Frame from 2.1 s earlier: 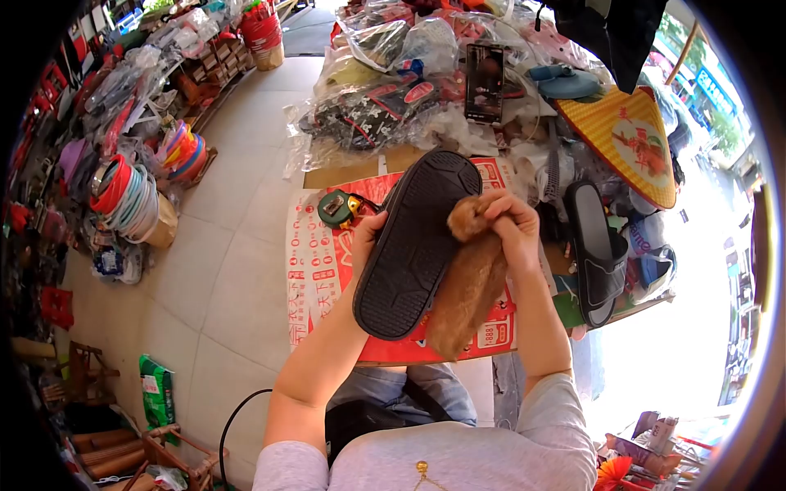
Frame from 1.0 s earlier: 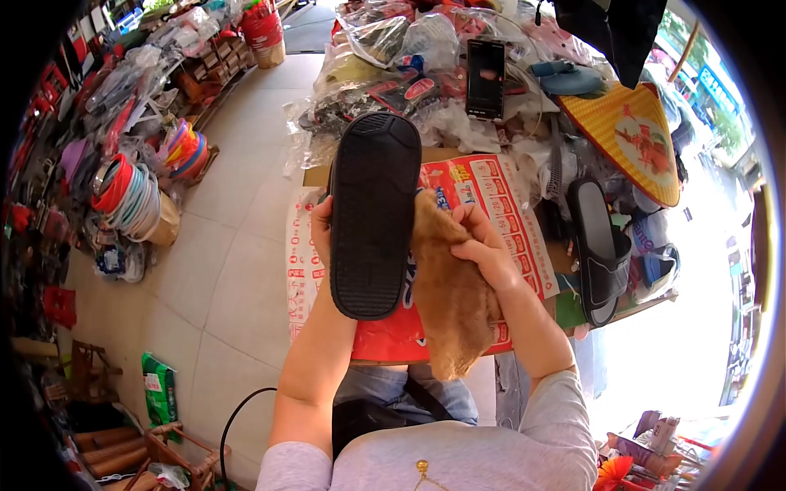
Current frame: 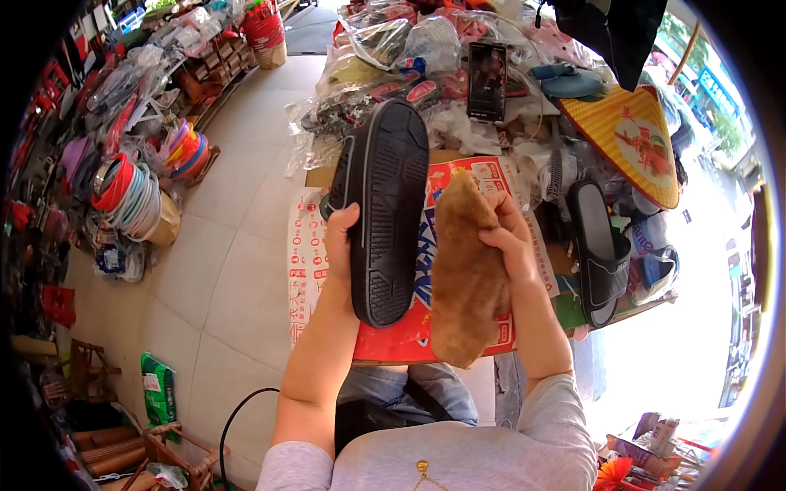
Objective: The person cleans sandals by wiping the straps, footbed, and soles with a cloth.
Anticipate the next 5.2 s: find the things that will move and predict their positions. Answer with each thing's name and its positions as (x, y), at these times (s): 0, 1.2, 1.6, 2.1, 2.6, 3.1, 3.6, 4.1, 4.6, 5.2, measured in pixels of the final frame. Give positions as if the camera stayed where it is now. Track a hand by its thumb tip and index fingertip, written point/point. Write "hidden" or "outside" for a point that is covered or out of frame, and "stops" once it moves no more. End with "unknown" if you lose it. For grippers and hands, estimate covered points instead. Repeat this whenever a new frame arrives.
black slide sandal with grey footbed: (386, 214) (418, 234) (422, 220) (427, 243) (424, 237) (421, 237) (418, 229) (418, 229) (422, 233) (427, 234)
brown furry cloth: (468, 270) (465, 264) (491, 252) (501, 256) (499, 255) (496, 257) (468, 283) (455, 303) (474, 261) (348, 230)
left hand: (347, 205)/(388, 182) (420, 241)/(429, 210) (432, 256)/(441, 212) (445, 283)/(459, 254) (440, 285)/(452, 244) (443, 284)/(454, 243) (448, 279)/(453, 240) (450, 273)/(461, 238) (435, 275)/(426, 222) (332, 198)/(301, 166)
right hand: (480, 242)/(479, 211) (495, 239)/(490, 196) (531, 227)/(534, 184) (515, 218)/(497, 190) (518, 210)/(504, 185) (520, 202)/(513, 173) (483, 260)/(456, 238) (472, 281)/(443, 268) (491, 245)/(488, 195) (466, 220)/(470, 189)

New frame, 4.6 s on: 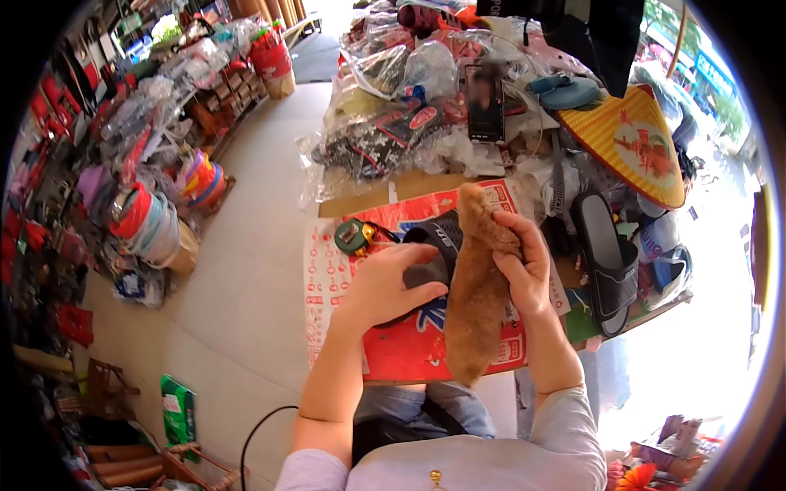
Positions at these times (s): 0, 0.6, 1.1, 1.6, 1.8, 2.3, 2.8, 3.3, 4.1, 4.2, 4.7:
brown furry cloth: (476, 282) (354, 260) (382, 297) (389, 318) (383, 319) (370, 336) (374, 334) (360, 343) (357, 339) stops
left hand: (441, 298)/(431, 247) (338, 233)/(309, 204) (437, 279)/(445, 266) (410, 284)/(429, 264) (412, 300)/(429, 285) (396, 314)/(415, 295) (407, 296)/(424, 277) (379, 310)/(397, 289) (404, 302)/(423, 275) (403, 303)/(421, 275) (399, 305)/(414, 284)
right hand: (492, 266)/(487, 218) (470, 242)/(473, 212) (468, 243)/(469, 214) (465, 243)/(469, 220) (466, 244)/(470, 223) (464, 245)/(470, 223) stops

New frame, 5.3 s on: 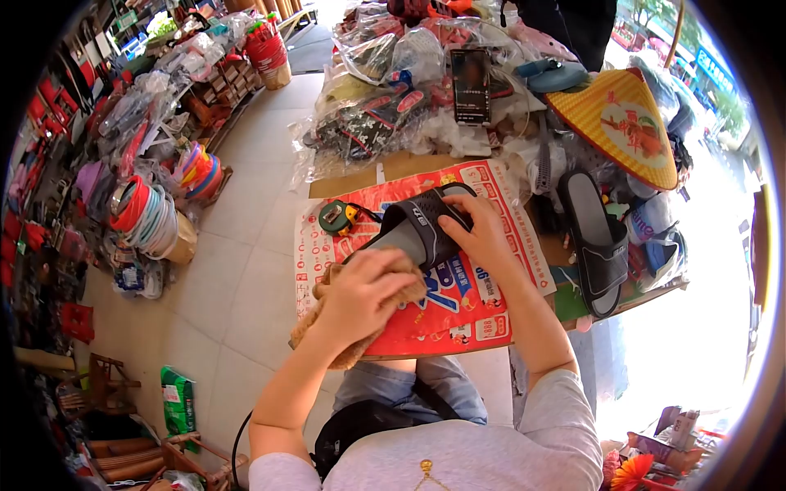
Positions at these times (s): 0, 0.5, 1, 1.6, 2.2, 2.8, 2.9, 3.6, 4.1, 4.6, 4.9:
brown furry cloth: (344, 313) (331, 304) (339, 305) (333, 308) (353, 296) (344, 304) (331, 304) (317, 311) (327, 304) (327, 307) (335, 297)
left hand: (394, 294)/(402, 280) (348, 305)/(353, 298) (352, 271)/(359, 257) (355, 265)/(369, 250) (388, 257)/(402, 243) (368, 270)/(381, 255) (346, 274)/(360, 261) (327, 278)/(331, 260) (349, 268)/(353, 252) (340, 273)/(346, 258) (356, 261)/(363, 244)

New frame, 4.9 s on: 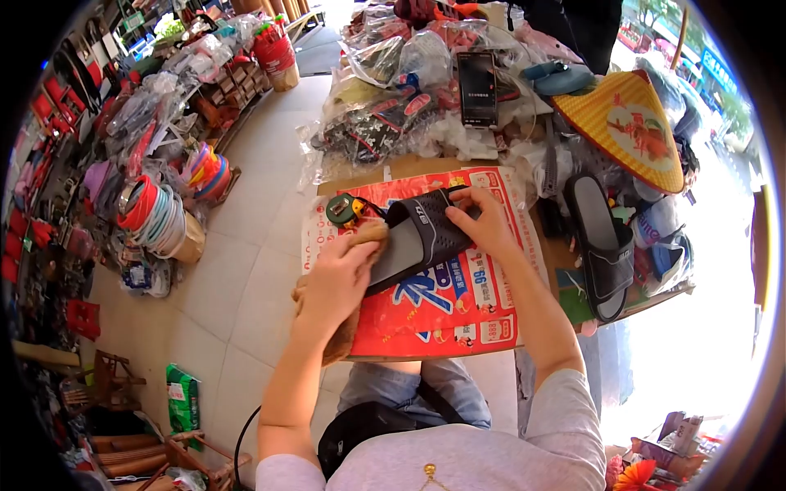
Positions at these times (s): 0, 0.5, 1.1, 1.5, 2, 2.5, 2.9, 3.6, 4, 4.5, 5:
brown furry cloth: (341, 298) (345, 300) (387, 260) (507, 253) (498, 267) (506, 269) (496, 258) (499, 260) (506, 263) (503, 259) (500, 265)
left hand: (362, 263)/(369, 246) (366, 264)/(376, 247) (395, 236)/(388, 199) (414, 230)/(408, 216) (436, 272)/(427, 237) (432, 273)/(422, 249) (430, 266)/(419, 244) stops
right hand: (446, 213)/(453, 198) (446, 213)/(453, 200) (460, 234)/(465, 181) (513, 205)/(505, 172) (478, 214)/(463, 189) (477, 228)/(464, 214) (464, 202)/(464, 183) (467, 204)/(467, 187) (477, 212)/(478, 196) (478, 202)/(477, 185) (470, 207)/(466, 188)

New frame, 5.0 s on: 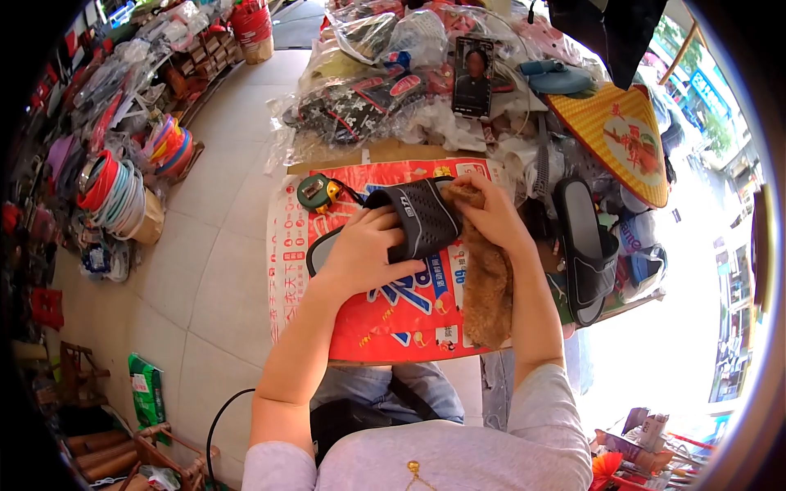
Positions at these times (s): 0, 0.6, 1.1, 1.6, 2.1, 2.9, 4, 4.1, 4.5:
left hand: (411, 263)/(401, 241) outside outside outside/(668, 479) (610, 476)/(630, 461) outside outside outside outside

